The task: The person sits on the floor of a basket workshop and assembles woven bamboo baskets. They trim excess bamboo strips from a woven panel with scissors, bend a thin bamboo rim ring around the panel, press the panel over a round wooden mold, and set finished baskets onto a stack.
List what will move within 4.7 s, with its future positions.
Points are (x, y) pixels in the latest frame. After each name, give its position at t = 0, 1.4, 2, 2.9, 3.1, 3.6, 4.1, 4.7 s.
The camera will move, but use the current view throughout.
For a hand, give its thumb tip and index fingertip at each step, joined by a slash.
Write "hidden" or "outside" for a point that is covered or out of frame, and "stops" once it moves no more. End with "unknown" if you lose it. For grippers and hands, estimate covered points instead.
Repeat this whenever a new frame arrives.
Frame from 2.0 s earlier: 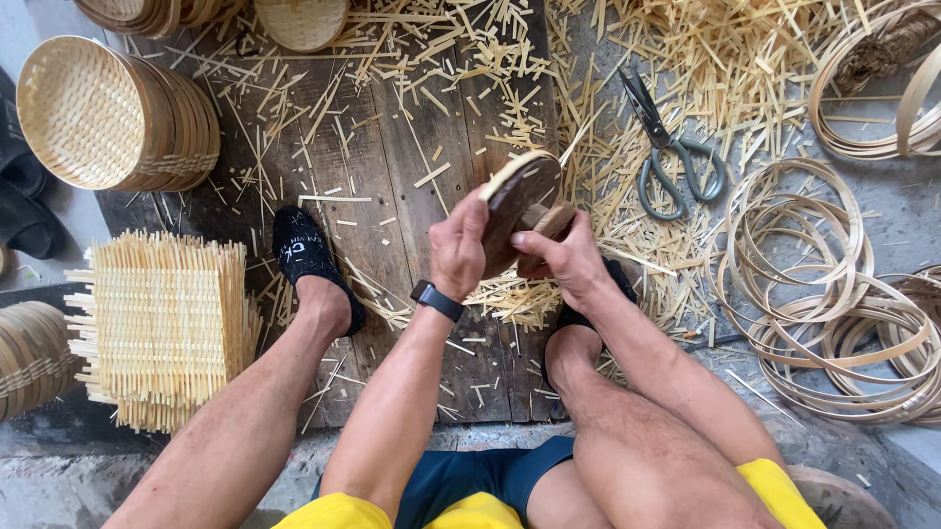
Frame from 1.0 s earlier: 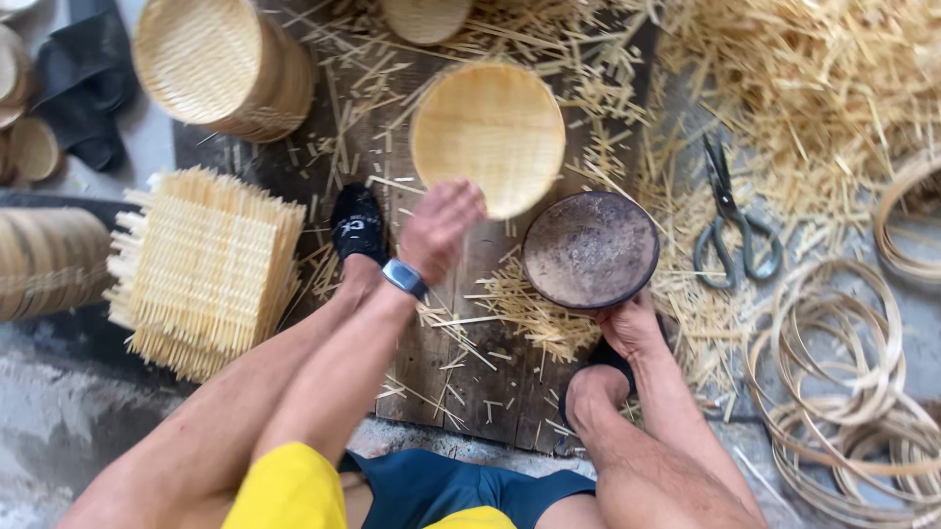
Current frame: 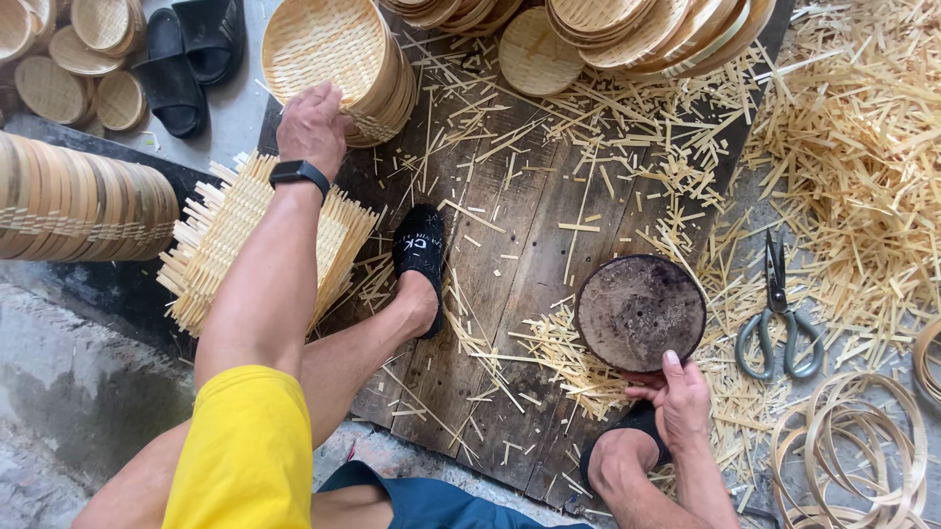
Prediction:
round woven bamboo basket: (325, 49) (328, 82) stops
woven bamboo basket panel: (235, 235) (620, 303) (606, 306) (624, 322) stops
thin bamboo rim ring: hidden hidden hidden (890, 488) (871, 440) (895, 398) (741, 342) outside
left hand: (346, 120)/(338, 88) (585, 384)/(614, 352) (536, 293)/(516, 262) (504, 242)/(479, 207) (626, 305)/(631, 290) (650, 330)/(718, 343) (601, 290)/(651, 295) (694, 305)/(706, 391)
right hand: (671, 354)/(651, 347) (657, 333)/(662, 318) (647, 339)/(654, 329) (827, 512)/(836, 512) outside outside outside/(916, 355) (692, 432)/(716, 424)

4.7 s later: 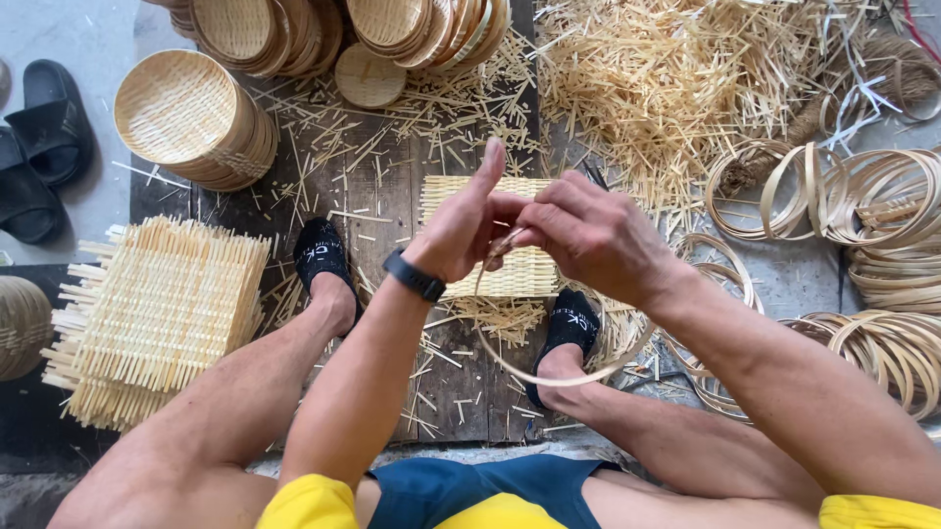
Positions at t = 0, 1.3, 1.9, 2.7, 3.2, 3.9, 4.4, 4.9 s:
woven bamboo basket panel: (493, 235) (493, 235) (493, 235) (493, 235) (493, 235) (511, 220) (488, 232) (489, 241)
thin bamboo rim ring: (566, 306) (500, 207) (488, 246) (487, 246) (490, 244) (505, 239) (490, 245) (488, 251)
left hand: (491, 153)/(530, 218) (438, 145)/(439, 173) (437, 235)/(433, 229) (437, 236)/(430, 231) (438, 235)/(432, 232) (488, 201)/(488, 198) (489, 195)/(488, 195) (487, 193)/(481, 202)
right hand: (520, 232)/(529, 217) (579, 177)/(569, 204) (537, 239)/(540, 232) (535, 240)/(541, 233) (539, 239)/(544, 233) (464, 285)/(458, 242) (495, 197)/(494, 188) (514, 189)/(506, 201)

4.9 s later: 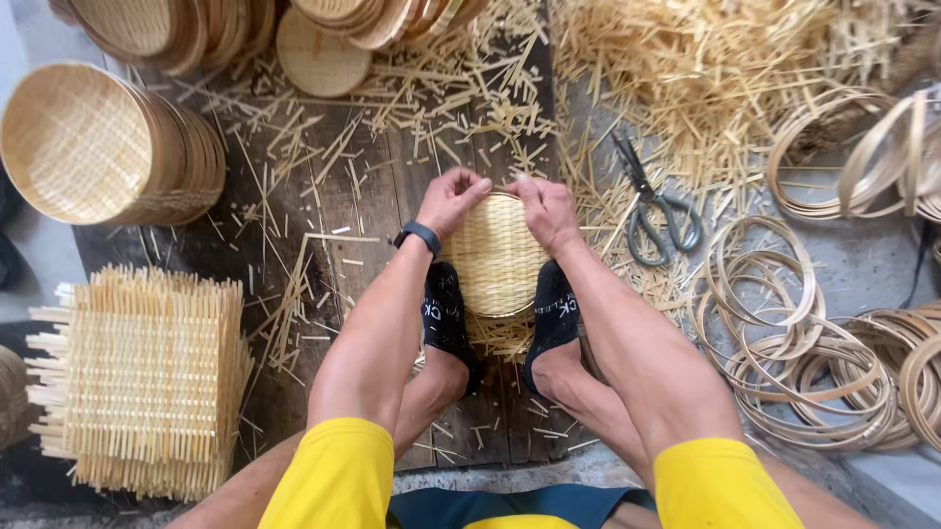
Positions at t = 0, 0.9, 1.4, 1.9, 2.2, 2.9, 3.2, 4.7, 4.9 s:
round dark wooden mold: hidden (489, 257) (504, 248) (505, 257) (496, 252) (505, 260) (494, 258) (512, 265) (509, 258)
woven bamboo basket panel: (496, 253) (544, 222) (569, 220) (569, 248) (558, 273) (560, 302) (543, 234) (539, 323) (513, 205)
thin bamboo rim ring: (496, 253) (490, 257) (503, 251) (505, 259) (496, 253) (507, 261) (495, 258) (512, 265) (509, 258)
large metal scissors: (648, 198) (637, 188) (657, 239) (639, 249) (637, 256) (630, 269) (573, 282) (571, 232) (602, 237)
left hand: (490, 181)/(484, 188) (485, 319)/(482, 296) (533, 285)/(525, 227) (527, 297)/(538, 236) (515, 296)/(513, 234) (519, 302)/(532, 240) (488, 299)/(527, 249) (514, 301)/(534, 237) (536, 284)/(494, 220)
right hand: (523, 177)/(514, 188) (635, 239)/(663, 211) (627, 276)/(640, 272) (614, 272)/(622, 280) (599, 277)/(602, 285) (608, 284)/(625, 292) (563, 293)/(576, 311) (607, 244)/(623, 241) (617, 251)/(639, 243)

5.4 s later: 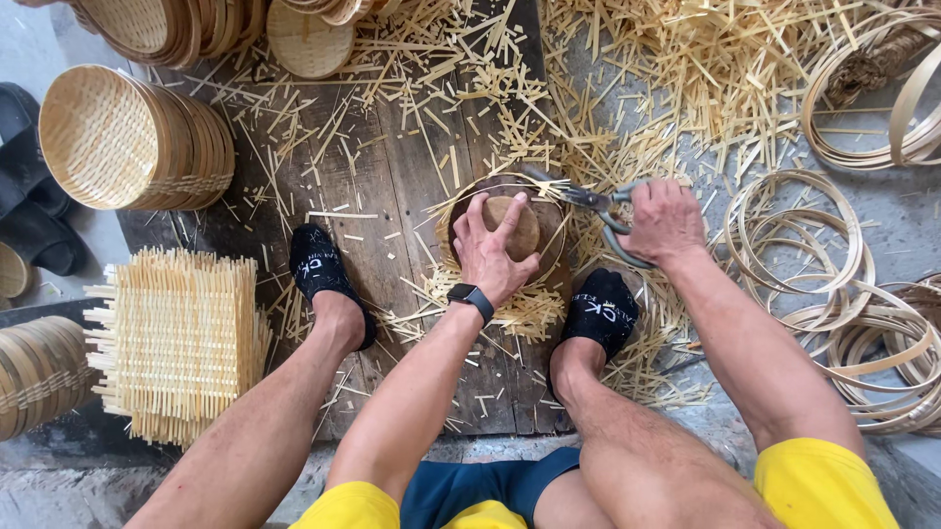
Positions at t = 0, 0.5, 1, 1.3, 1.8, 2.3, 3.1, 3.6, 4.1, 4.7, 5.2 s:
round dark wooden mold: (507, 229) (502, 235) (504, 231) (503, 228) (498, 229) (498, 230) (496, 232) (492, 233) (495, 237) (516, 261) (517, 260)
woven bamboo basket panel: (448, 250) (451, 204) (450, 200) (448, 188) (454, 174) (485, 161) (518, 175) hidden hidden hidden hidden
thin bamboo rim ring: (507, 229) (502, 235) (504, 231) (503, 228) (501, 229) (501, 229) (496, 232) (492, 233) (495, 237) (516, 257) (518, 258)
large metal scissors: (597, 203) (573, 197) (574, 196) (578, 199) (598, 193) (579, 199) (584, 197) (591, 186) (630, 151) (656, 162) (656, 162)
left hand: (535, 262)/(526, 195) (507, 282)/(541, 224) (532, 267)/(518, 192) (526, 272)/(523, 197) (511, 278)/(528, 203) (533, 268)/(518, 194) (523, 272)/(528, 205) (500, 284)/(530, 231) (526, 277)/(522, 218) (523, 201)/(510, 198) (525, 199)/(516, 196)
right hand: (616, 220)/(643, 206) (606, 213)/(627, 198) (603, 210)/(624, 199) (596, 221)/(625, 199) (609, 216)/(641, 195) (595, 215)/(624, 195) (610, 206)/(630, 191) (610, 207)/(641, 192) (639, 195)/(671, 188) (557, 249)/(562, 235) (559, 246)/(566, 241)

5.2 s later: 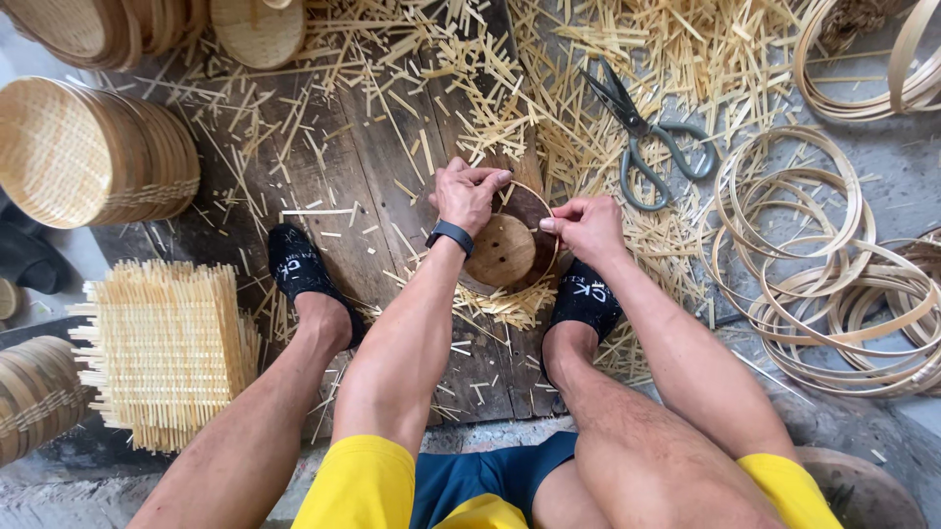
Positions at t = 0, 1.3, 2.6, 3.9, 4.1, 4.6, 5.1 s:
round dark wooden mold: (503, 240) (486, 242) (508, 205) (538, 247) (536, 241) (536, 240) (513, 233)
woven bamboo basket panel: hidden hidden (516, 174) (248, 72) outside (22, 118) (6, 122)
thin bamboo rim ring: (503, 238) (488, 242) (514, 182) (248, 72) outside (22, 118) (6, 122)
left hand: (505, 175)/(497, 173) (439, 219)/(427, 221) (475, 204)/(475, 175) (277, 173)/(287, 153) (93, 162)/(98, 142) (109, 177)/(117, 162) (115, 180)/(53, 151)
right hand: (545, 222)/(552, 217) (540, 234)/(548, 232) (500, 218)/(509, 207) (619, 244)/(574, 214) (622, 238)/(578, 209) (633, 231)/(586, 206) (596, 224)/(561, 197)

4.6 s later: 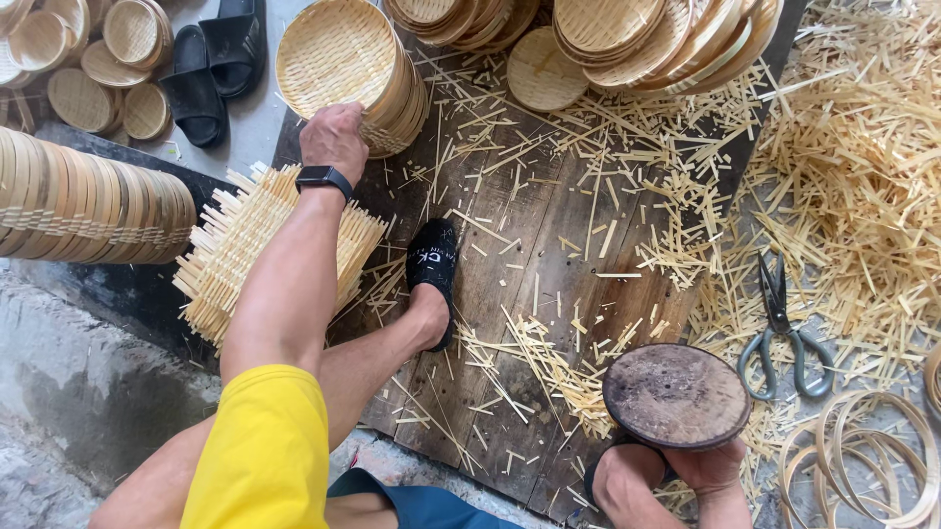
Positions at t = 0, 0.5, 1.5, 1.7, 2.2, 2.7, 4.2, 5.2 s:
round dark wooden mold: (676, 397) (671, 383) (611, 309) (611, 309) (610, 309) (615, 358) hidden hidden
woven bamboo basket panel: (337, 57) (335, 59) (336, 80) stops
thin bamboo rim ring: (337, 57) (335, 59) (336, 80) stops
square woven bamboo panel: (250, 242) (250, 242) (338, 232) (331, 229) (325, 213) (581, 264) (620, 330) (620, 330)
thin bamboo rim ring: hidden hidden hidden hidden hidden hidden (905, 502) outside
left hand: (344, 125)/(358, 119) (354, 132)/(335, 90) (362, 253)/(334, 223) (385, 285)/(334, 243) (300, 232)/(295, 227) (518, 317)/(550, 302) (498, 247)/(463, 213) (757, 353)/(757, 459)
right hand: (733, 429)/(685, 376) (709, 406)/(674, 358) (628, 353)/(618, 353) (628, 362)/(616, 361) (634, 361)/(624, 359) (722, 361)/(674, 345) (873, 516)/(871, 512) (759, 490)/(783, 481)

